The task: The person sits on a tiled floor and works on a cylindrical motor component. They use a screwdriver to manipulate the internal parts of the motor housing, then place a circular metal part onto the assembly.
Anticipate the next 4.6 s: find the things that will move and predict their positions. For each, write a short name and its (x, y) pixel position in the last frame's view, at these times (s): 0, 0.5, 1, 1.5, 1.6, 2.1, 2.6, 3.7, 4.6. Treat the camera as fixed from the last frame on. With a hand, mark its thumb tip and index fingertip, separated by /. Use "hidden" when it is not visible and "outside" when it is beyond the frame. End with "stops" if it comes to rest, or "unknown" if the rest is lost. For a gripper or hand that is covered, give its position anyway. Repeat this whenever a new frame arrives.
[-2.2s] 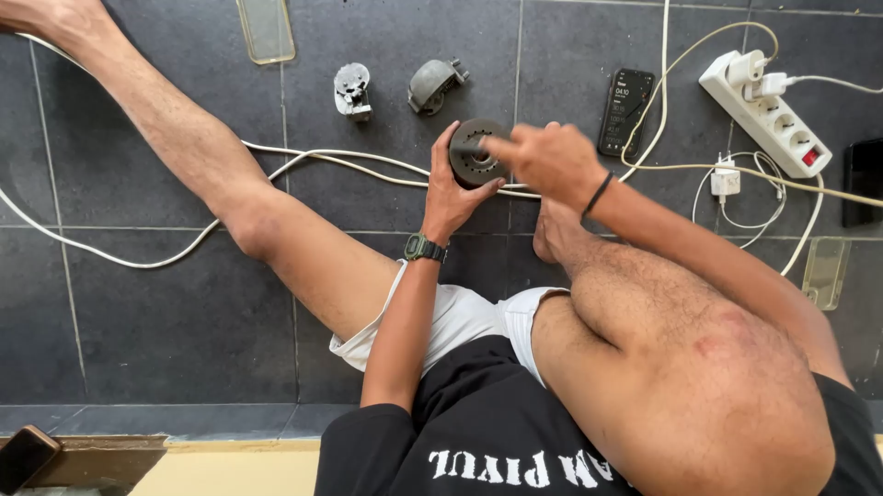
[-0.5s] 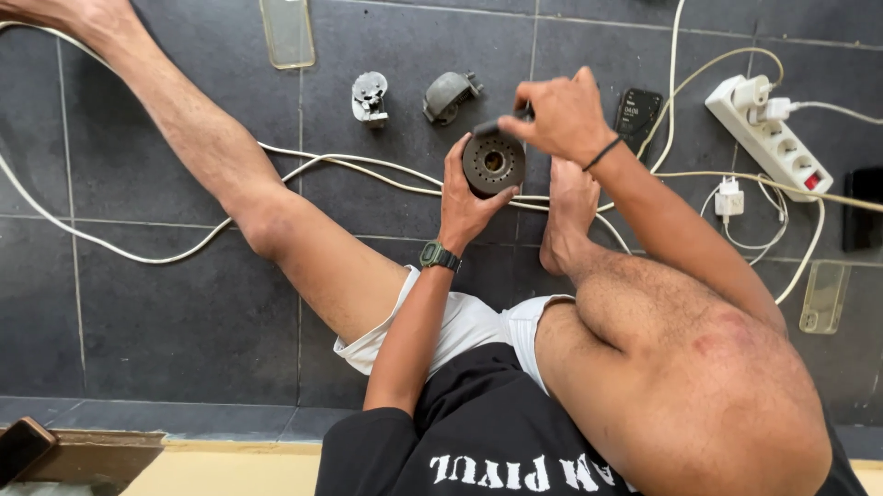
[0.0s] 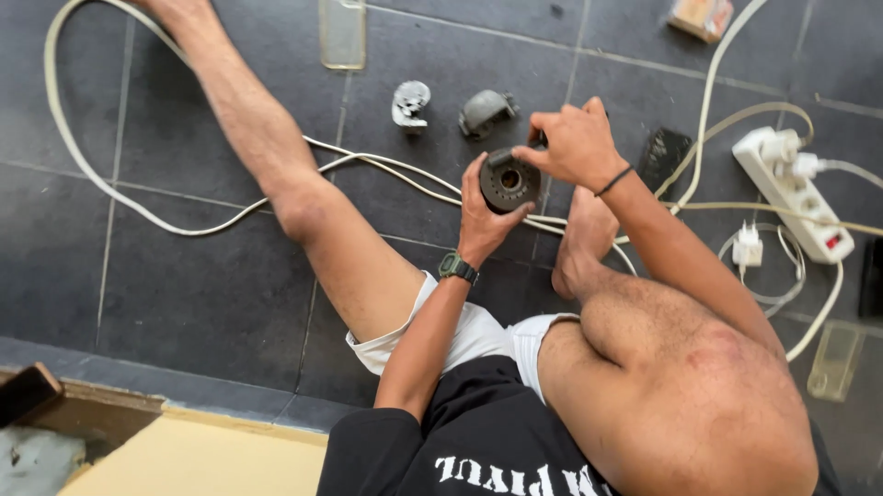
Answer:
round perforated metal disc: (509, 180) (474, 184) (475, 185) (474, 187) (473, 186) (510, 177) (538, 181) stops
small black brush: (528, 147) (483, 143) (490, 145) (484, 158) (495, 133) (516, 156) (554, 173) (550, 172) (559, 160)
left hand: (530, 201)/(483, 149) (501, 203)/(442, 161) (503, 205)/(443, 160) (498, 202)/(442, 159) (499, 205)/(443, 160) (535, 198)/(487, 144) (556, 207)/(525, 155) (553, 215)/(524, 157) (555, 215)/(521, 158)
right hand: (516, 155)/(536, 141) (477, 151)/(492, 138) (482, 152)/(502, 138) (475, 168)/(491, 152) (485, 143)/(507, 129) (503, 163)/(524, 148) (535, 176)/(564, 173) (527, 179)/(558, 174) (535, 162)/(571, 159)

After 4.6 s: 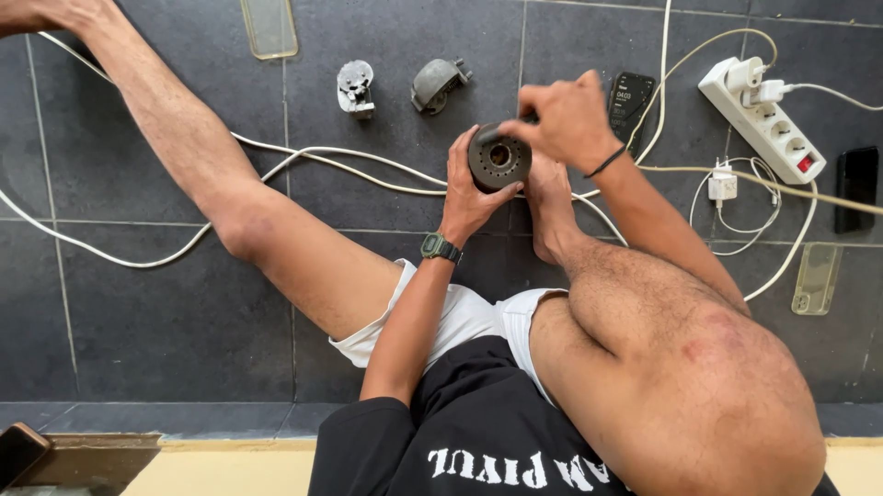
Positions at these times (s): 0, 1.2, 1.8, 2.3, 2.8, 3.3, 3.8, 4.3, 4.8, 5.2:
small black brush: (516, 124) (522, 112) (517, 125) (531, 114) (513, 133) (504, 139) (522, 114) (520, 119) (510, 139) (522, 115)
right hand: (492, 131)/(529, 121) (500, 114)/(534, 113) (490, 131)/(526, 128) (512, 119)/(541, 110) (492, 145)/(519, 130) (484, 151)/(510, 134) (497, 118)/(534, 115) (499, 125)/(528, 113) (488, 149)/(516, 134) (497, 118)/(533, 116)

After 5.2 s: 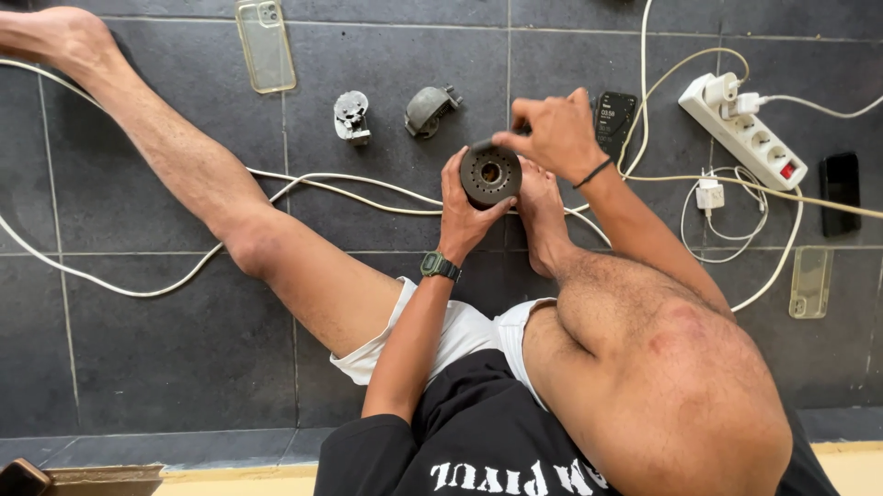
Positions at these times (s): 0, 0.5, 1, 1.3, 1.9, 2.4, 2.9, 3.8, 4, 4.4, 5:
small black brush: (512, 135) (509, 141) (498, 163) (498, 161) (496, 160) (506, 153) (519, 154) (524, 179) (533, 162) (531, 171) (545, 157)
right hand: (488, 138)/(523, 135) (484, 150)/(518, 143) (478, 174)/(501, 157) (476, 173)/(502, 156) (477, 173)/(498, 154) (488, 166)/(512, 150) (502, 166)/(530, 148) (508, 191)/(529, 175) (515, 173)/(541, 158) (513, 183)/(540, 167) (523, 165)/(551, 153)

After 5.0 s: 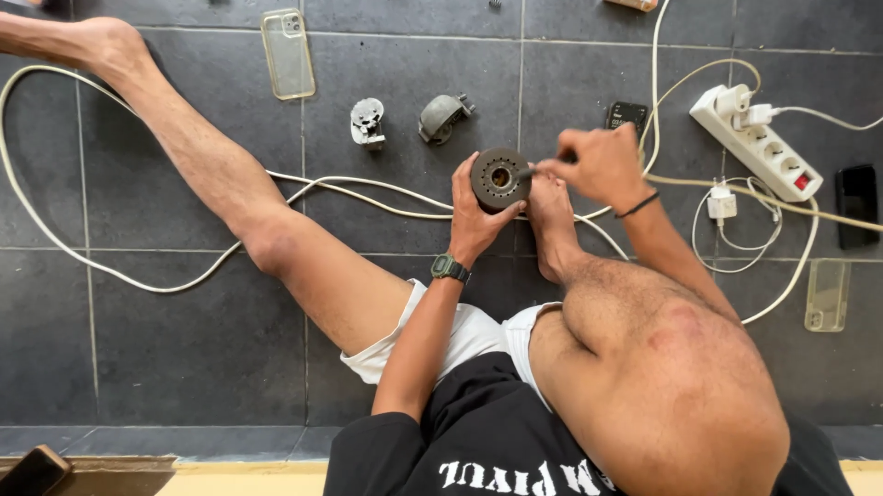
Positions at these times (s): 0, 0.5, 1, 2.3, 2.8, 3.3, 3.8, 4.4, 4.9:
small black brush: (555, 163) (544, 174) (539, 178) (534, 157) (526, 137) (518, 145) (504, 163) (500, 164) (511, 139)
left hand: (525, 202)/(475, 149) (524, 201)/(475, 149) (525, 202)/(475, 148) (523, 202)/(475, 149) (522, 203)/(478, 154) (519, 209)/(482, 153) (509, 208)/(474, 149) (510, 205)/(477, 144) (493, 205)/(467, 155)
right hand: (534, 170)/(561, 159) (528, 185)/(552, 168) (524, 193)/(545, 175) (513, 165)/(540, 152) (504, 140)/(538, 138) (494, 152)/(524, 142) (487, 175)/(512, 158) (484, 176)/(505, 157) (491, 145)/(523, 135)

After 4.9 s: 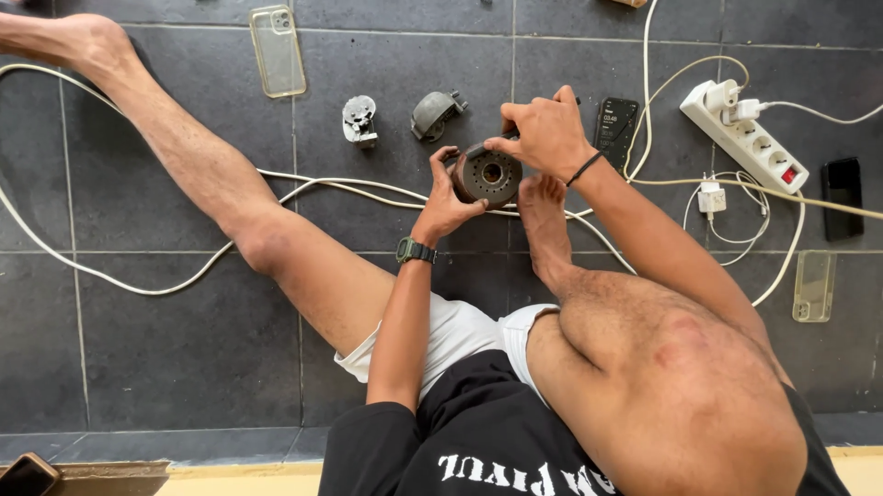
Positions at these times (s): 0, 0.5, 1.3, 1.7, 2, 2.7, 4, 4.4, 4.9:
round perforated metal disc: (491, 175) (483, 178) (478, 169) (477, 171) (476, 172) (476, 170) (469, 159) (494, 148) (548, 126)
small black brush: (505, 136) (508, 141) (490, 161) (494, 140) (499, 137) (489, 134) (510, 153) (538, 133) (591, 156)
left hand: (488, 202)/(461, 153) (489, 210)/(458, 144) (488, 184)/(456, 138) (480, 181)/(450, 140) (478, 177)/(450, 136) (477, 179)/(454, 142) (452, 158)/(443, 142) (471, 131)/(471, 121) (448, 117)/(417, 86)
right hand: (485, 142)/(516, 132) (490, 145)/(517, 139) (470, 172)/(495, 159) (472, 146)/(503, 138) (469, 147)/(500, 139) (463, 137)/(498, 134) (491, 156)/(494, 142) (516, 131)/(516, 143) (574, 127)/(574, 137)

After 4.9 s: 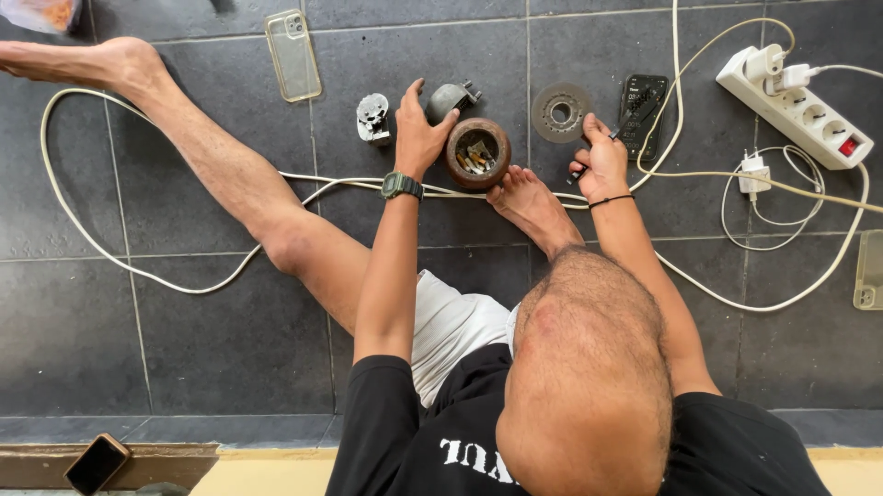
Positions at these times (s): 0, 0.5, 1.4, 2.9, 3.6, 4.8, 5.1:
small black brush: (608, 141) (606, 145) (614, 128) (536, 118) (513, 139) (519, 108) (510, 112)
gray curved metal cover: (450, 102) (445, 98) (467, 144) (479, 146) (475, 154) (470, 149) (471, 148)
left hand: (455, 111)/(423, 80) (449, 108)/(428, 89) (486, 154)/(449, 141) (501, 161)/(465, 133) (495, 162)/(474, 151) (485, 166)/(465, 124) (485, 168)/(462, 126)
right hand: (589, 111)/(590, 121) (580, 122)/(577, 128) (589, 131)/(593, 131) (528, 120)/(527, 110) (518, 147)/(521, 140) (502, 108)/(521, 110) (482, 121)/(510, 112)

